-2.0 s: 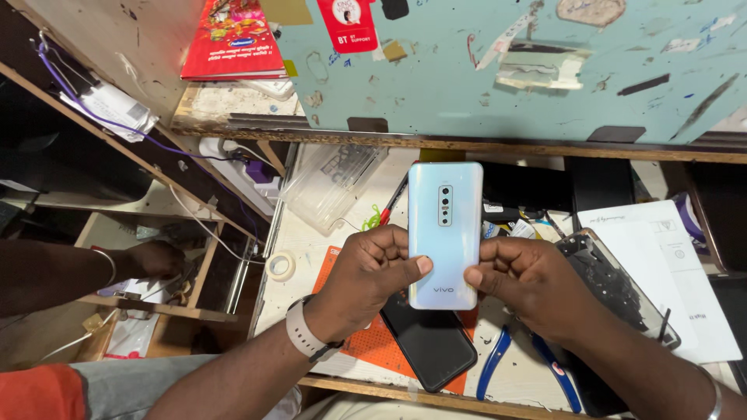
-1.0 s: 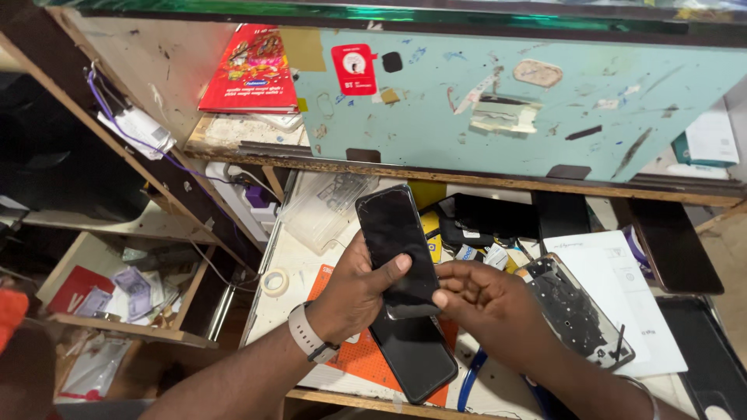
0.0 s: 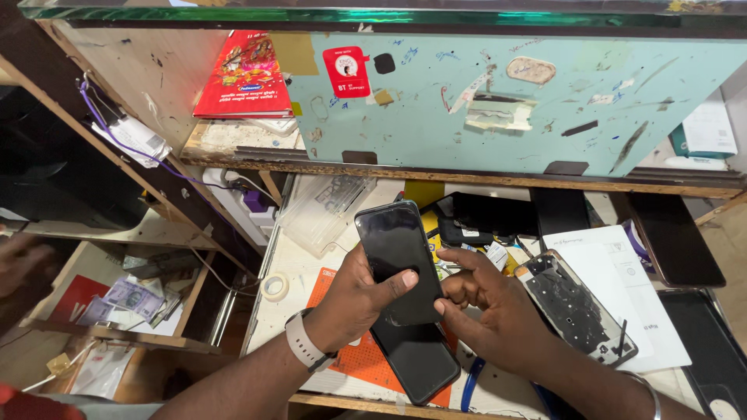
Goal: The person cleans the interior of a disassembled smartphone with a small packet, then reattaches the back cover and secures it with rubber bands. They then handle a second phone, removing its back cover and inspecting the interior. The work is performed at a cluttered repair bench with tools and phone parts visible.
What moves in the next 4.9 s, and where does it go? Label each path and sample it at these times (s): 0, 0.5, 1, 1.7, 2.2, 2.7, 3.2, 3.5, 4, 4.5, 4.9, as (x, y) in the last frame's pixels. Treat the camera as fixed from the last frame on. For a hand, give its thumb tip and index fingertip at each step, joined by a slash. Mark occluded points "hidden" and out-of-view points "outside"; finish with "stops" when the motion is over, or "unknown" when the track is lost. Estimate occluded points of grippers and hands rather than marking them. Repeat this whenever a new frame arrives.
light blue Vivo smartphone: (398, 264) (396, 263) (403, 249) (428, 297) (427, 285) (391, 226) (377, 222) (403, 259) (409, 269) (411, 275) (421, 280)
thin green rubber band: hidden hidden hidden hidden hidden hidden hidden (444, 251) (449, 270) (427, 269) (487, 213)
left hand: (413, 276)/(412, 249) (409, 276)/(410, 244) (408, 276)/(405, 261) (406, 275)/(423, 281) (411, 269)/(414, 271) (365, 219)/(372, 216) (357, 214)/(359, 186) (389, 249)/(405, 249) (416, 260)/(413, 257) (420, 270)/(414, 266) (425, 280)/(426, 264)
right hand: (441, 310)/(439, 256) (438, 310)/(436, 259) (435, 289)/(435, 276) (480, 276)/(472, 259) (474, 259)/(470, 247) (552, 230)/(565, 191) (442, 272)/(442, 265) (457, 257)/(451, 252) (454, 271)/(445, 275) (437, 272)/(435, 277) (480, 236)/(481, 202)

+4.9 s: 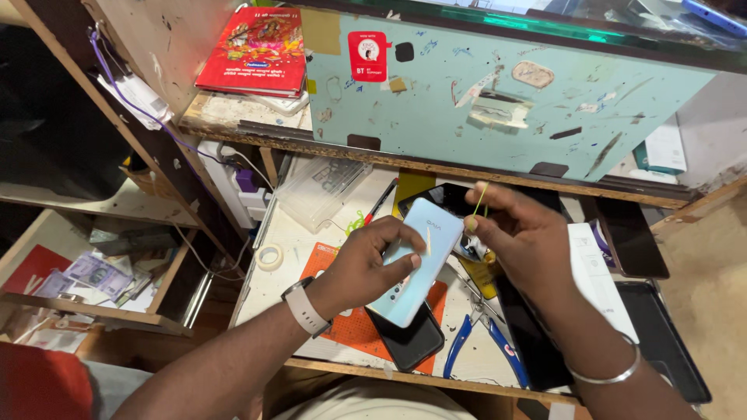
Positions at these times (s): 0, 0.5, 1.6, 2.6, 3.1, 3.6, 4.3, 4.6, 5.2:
light blue Vivo smartphone: (416, 262) (413, 271) (425, 236) (417, 232) (375, 222) (418, 245) (307, 163) (295, 189) (367, 240)
thin green rubber band: (479, 205) (445, 237) (455, 208) (452, 230) (375, 210) (431, 239) (302, 135) (280, 160) hidden
green rubber band: hidden hidden hidden hidden hidden hidden (346, 247) (346, 247) (423, 217)
left hand: (419, 262)/(421, 247) (423, 267)/(418, 266) (398, 254)/(407, 228) (401, 259)/(407, 235) (379, 219)/(378, 209) (409, 264)/(428, 237) (303, 149)/(311, 144) (273, 176)/(291, 165) (382, 231)/(388, 222)
right hand: (471, 225)/(473, 195) (446, 257)/(441, 216) (618, 248)/(485, 167) (420, 285)/(434, 245) (588, 220)/(520, 235) (446, 282)/(450, 221) (413, 270)/(413, 256) (378, 256)/(384, 235) (429, 216)/(426, 215)

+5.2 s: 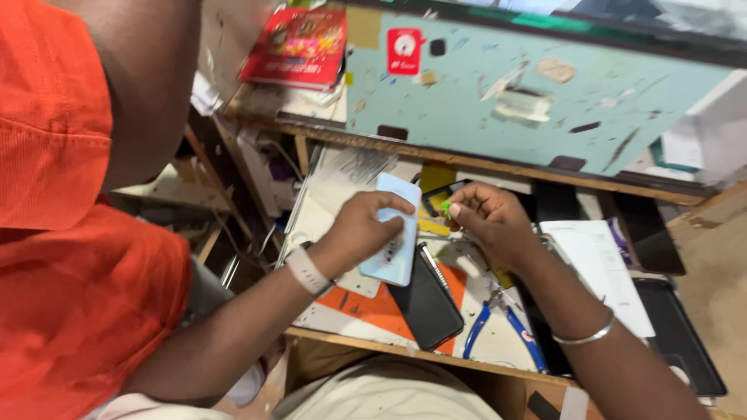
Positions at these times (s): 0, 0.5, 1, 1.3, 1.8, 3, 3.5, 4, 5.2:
light blue Vivo smartphone: (391, 230) (402, 220) (422, 232) (413, 223) (426, 228) (434, 248) (438, 238) (394, 173) (440, 224)
thin green rubber band: hidden hidden hidden hidden hidden (447, 221) (453, 212) (386, 145) hidden
green rubber band: (447, 208) (493, 198) (447, 222) (470, 208) (451, 217) (475, 210) (484, 201) (439, 225) (471, 214)
left hand: (406, 221)/(411, 213) (421, 205)/(419, 209) (442, 220)/(438, 216) (429, 211)/(425, 210) (451, 228)/(447, 213) (446, 242)/(436, 165) (441, 222)/(464, 236) (390, 161)/(409, 164) (423, 260)/(449, 229)
right hand: (452, 209)/(448, 207) (498, 193)/(492, 195) (455, 223)/(450, 225) (498, 208)/(484, 209) (455, 224)/(448, 228) (475, 212)/(461, 203) (482, 208)/(470, 195) (435, 230)/(425, 212) (484, 228)/(483, 226)

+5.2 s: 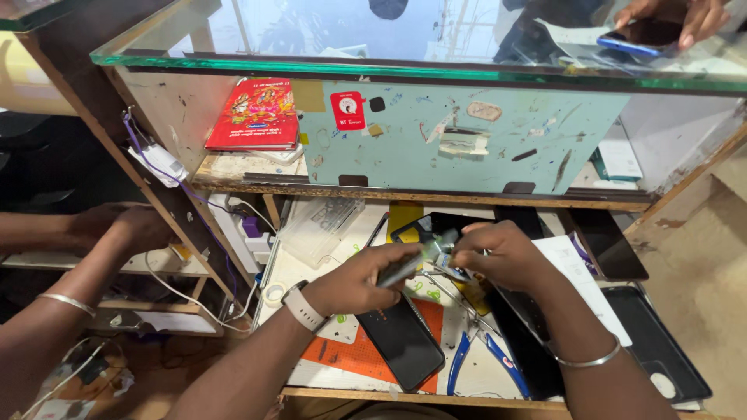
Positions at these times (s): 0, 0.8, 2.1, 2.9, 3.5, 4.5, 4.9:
light blue Vivo smartphone: (411, 261) (406, 259) (400, 237) (400, 227) (397, 223) (184, 98) (411, 246)
green rubber band: (439, 247) (436, 258) (400, 203) (408, 206) (405, 203) (160, 23) (420, 206)
green rubber band: hidden hidden hidden (419, 231) (414, 233) (433, 236) (432, 243)
left hand: (398, 299)/(421, 264) (387, 280)/(411, 227) (406, 250)/(410, 234) (409, 248)/(407, 242) (402, 244)/(401, 241) (189, 114)/(196, 104) (423, 256)/(422, 243)
right hand: (455, 258)/(455, 257) (449, 294)/(438, 238) (445, 262)/(448, 254) (406, 223)/(412, 209) (402, 235)/(406, 224) (429, 251)/(432, 228) (433, 254)/(441, 231)

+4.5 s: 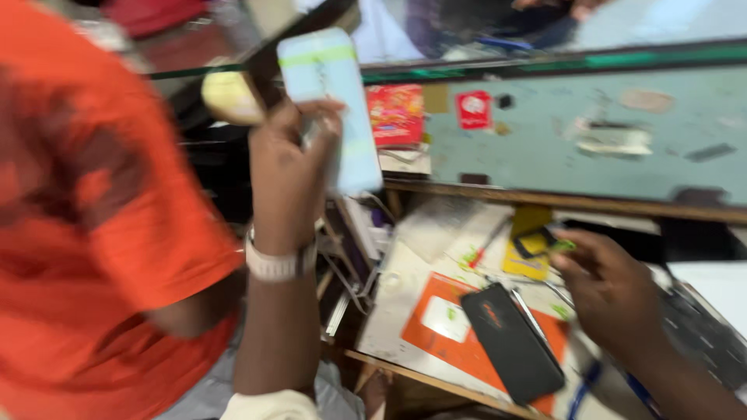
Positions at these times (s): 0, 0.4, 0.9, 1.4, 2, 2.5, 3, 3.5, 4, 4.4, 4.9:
light blue Vivo smartphone: (330, 113) (533, 254) (522, 263) (522, 269) (517, 262) (495, 244) (530, 275) (533, 287) (526, 282) (506, 313) (505, 246)
green rubber band: (317, 56) (548, 211) (533, 221) (534, 226) (526, 220) (495, 204) (548, 231) (554, 249) (549, 248) (550, 295) (516, 215)
green rubber band: (563, 246) (560, 253) (537, 265) (529, 261) (535, 264) (526, 266) (603, 231) (573, 249) (574, 244) (552, 277) (561, 224)
left hand: (333, 125)/(338, 117) (547, 266)/(547, 252) (534, 272)/(534, 266) (536, 273)/(534, 273) (538, 275)/(530, 269) (501, 254)/(499, 254) (526, 283)/(515, 215) (536, 291)/(530, 230) (510, 264)/(549, 284) (532, 304)/(528, 323) (507, 247)/(527, 242)
right hand: (556, 262)/(561, 237) (560, 265)/(573, 241) (543, 276)/(556, 252) (546, 269)/(557, 253) (543, 272)/(552, 262) (566, 276)/(551, 262) (593, 244)/(595, 222) (568, 262)/(555, 248) (570, 258)/(556, 240) (558, 319)/(539, 269) outside/(679, 253)

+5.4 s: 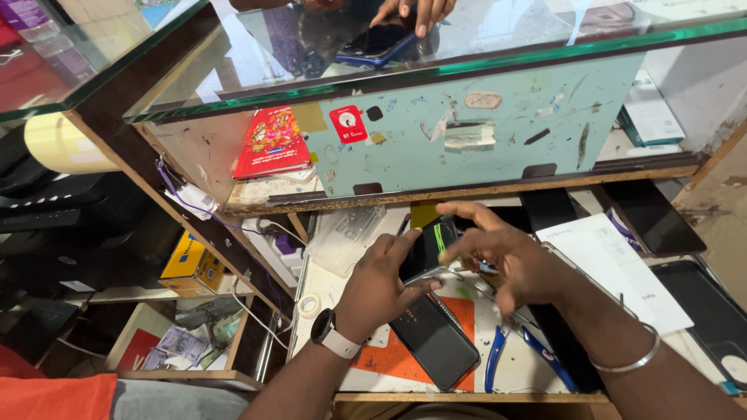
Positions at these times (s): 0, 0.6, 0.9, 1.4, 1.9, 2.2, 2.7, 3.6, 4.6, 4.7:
light blue Vivo smartphone: (418, 255) (422, 258) (421, 269) (412, 246) (395, 233) (366, 235) (398, 248) (404, 257) (405, 258) (399, 255)
green rubber band: (439, 239) (446, 252) (447, 268) (429, 238) (400, 221) (359, 197) (401, 212) (408, 219) (407, 218) (399, 215)
green rubber band: (441, 240) (448, 252) (449, 268) (437, 235) (401, 219) (359, 197) (401, 211) (408, 217) (407, 219) (399, 217)
green rubber band: (462, 291) (462, 291) (462, 291) (462, 291) (462, 291) hidden hidden (441, 239) (450, 241) (459, 237)
left hand: (437, 290)/(416, 232) (441, 303)/(427, 229) (430, 312)/(428, 236) (419, 281)/(401, 221) (416, 257)/(393, 227) (357, 230)/(389, 226) (417, 273)/(424, 252) (420, 281)/(426, 250) (414, 279)/(430, 245) (411, 274)/(426, 239)
right hand: (515, 305)/(448, 263) (500, 231)/(449, 223) (469, 261)/(452, 235) (449, 266)/(449, 259) (450, 244)/(457, 227) (466, 295)/(466, 281) (449, 263)/(450, 254) (454, 249)/(452, 247) (464, 243)/(456, 246) (489, 238)/(478, 245)

